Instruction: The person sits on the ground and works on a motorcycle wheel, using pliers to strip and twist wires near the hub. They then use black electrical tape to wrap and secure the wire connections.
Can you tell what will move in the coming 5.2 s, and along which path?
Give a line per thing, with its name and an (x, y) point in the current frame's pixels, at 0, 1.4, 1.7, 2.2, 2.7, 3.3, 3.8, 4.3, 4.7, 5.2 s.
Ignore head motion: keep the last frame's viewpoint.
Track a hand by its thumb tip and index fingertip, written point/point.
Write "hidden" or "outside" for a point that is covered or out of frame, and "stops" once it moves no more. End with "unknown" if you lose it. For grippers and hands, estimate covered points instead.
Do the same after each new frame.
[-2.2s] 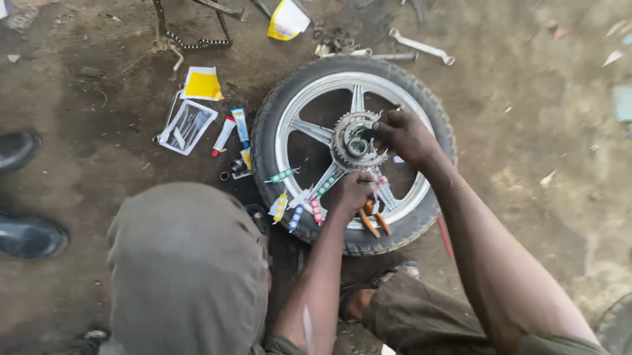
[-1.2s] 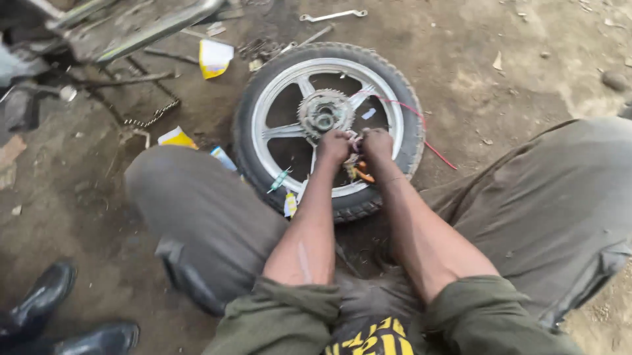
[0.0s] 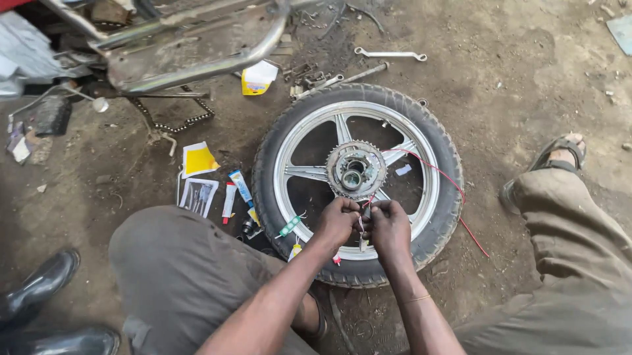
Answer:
bundle of red and white wires with LED modules: (362, 219) (367, 203) (369, 206) (369, 205) (368, 207) (369, 207) (370, 205) (368, 200) (366, 203) (364, 206)
left hand: (356, 215)/(359, 210) (364, 202)/(367, 202) (364, 205)/(366, 205) (362, 212)/(364, 212) (365, 211)/(366, 210) (366, 210)/(365, 209) (369, 204)/(366, 209) (364, 205)/(363, 201) stops

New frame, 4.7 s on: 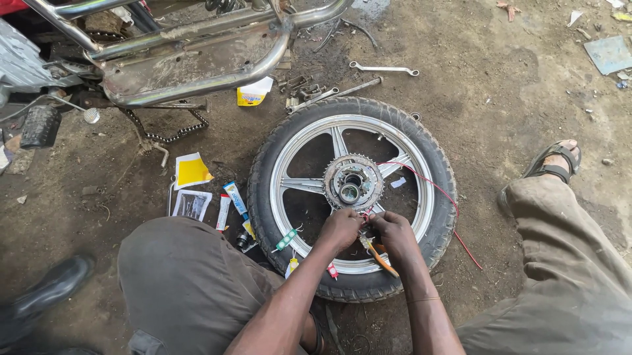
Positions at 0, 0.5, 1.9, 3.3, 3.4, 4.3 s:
left hand: (359, 222)/(362, 223) (361, 218)/(364, 217) (361, 216)/(362, 214) (367, 222)/(370, 220) stops

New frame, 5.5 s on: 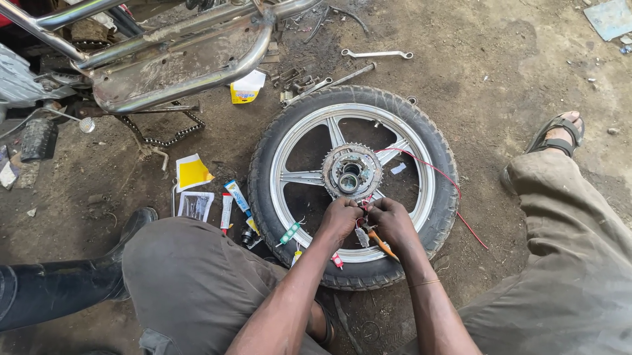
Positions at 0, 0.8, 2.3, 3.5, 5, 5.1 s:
strip of black electrical tape: (361, 203) (364, 206) (373, 213) hidden (386, 204) (387, 204)
left hand: (364, 217)/(361, 211) (357, 208)/(355, 205) (368, 207)/(360, 200) (357, 203)/(354, 200) (382, 213)/(380, 207) (382, 212)/(381, 208)
right hand: (365, 209)/(363, 212) (366, 216)/(368, 208) (376, 211)/(379, 206) (369, 209)/(368, 212) (394, 202)/(392, 198) (395, 200)/(393, 196)

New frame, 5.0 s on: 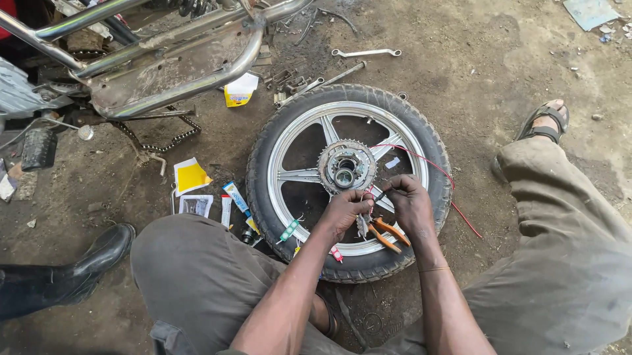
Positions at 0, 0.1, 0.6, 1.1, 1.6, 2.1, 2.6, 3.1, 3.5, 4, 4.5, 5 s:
strip of black electrical tape: (380, 195) (381, 196) (371, 193) (364, 192) (365, 194) hidden hidden hidden hidden (356, 191) (356, 194) (362, 197)
left hand: (377, 204)/(375, 198) (376, 203)/(375, 199) (366, 194)/(367, 194) (356, 191)/(359, 195) (353, 191)/(355, 194) (363, 193)/(365, 197) (367, 199)/(368, 195) (362, 198)/(363, 201) (370, 200)/(372, 197) (367, 203)/(366, 205) (366, 203)/(365, 204) (370, 203)/(359, 199)
right hand: (387, 192)/(385, 189) (388, 191)/(386, 187) (371, 189)/(373, 195) (373, 195)/(371, 199) (372, 197)/(369, 201) (366, 190)/(368, 199) (372, 200)/(374, 201) (368, 203)/(369, 204) (369, 198)/(369, 199) (376, 183)/(371, 188) (368, 202)/(368, 203) (365, 199)/(365, 204)

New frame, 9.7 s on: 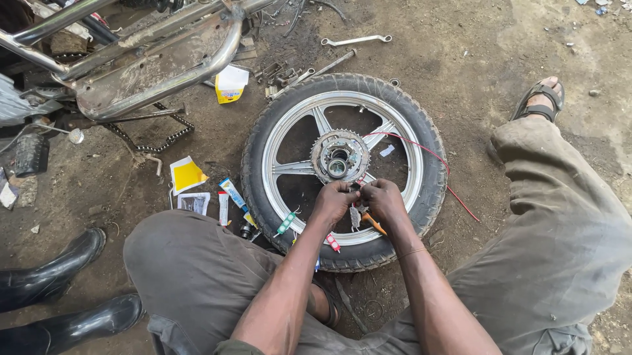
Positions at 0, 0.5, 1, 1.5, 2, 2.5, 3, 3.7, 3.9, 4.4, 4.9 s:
left hand: (365, 196)/(360, 192) (362, 203)/(359, 197) (361, 199)/(364, 195) (362, 194)/(361, 195) (352, 185)/(354, 190) (351, 188)/(355, 192) (353, 185)/(356, 186) (361, 190)/(361, 181) (362, 191)/(364, 183) (369, 197)/(368, 186) (363, 190)/(363, 191)
right hand: (359, 193)/(359, 192) (364, 199)/(368, 200) (358, 200)/(357, 191) (363, 203)/(362, 195) (363, 187)/(363, 198) (347, 196)/(349, 201) (351, 197)/(352, 197) (362, 189)/(363, 194) stops

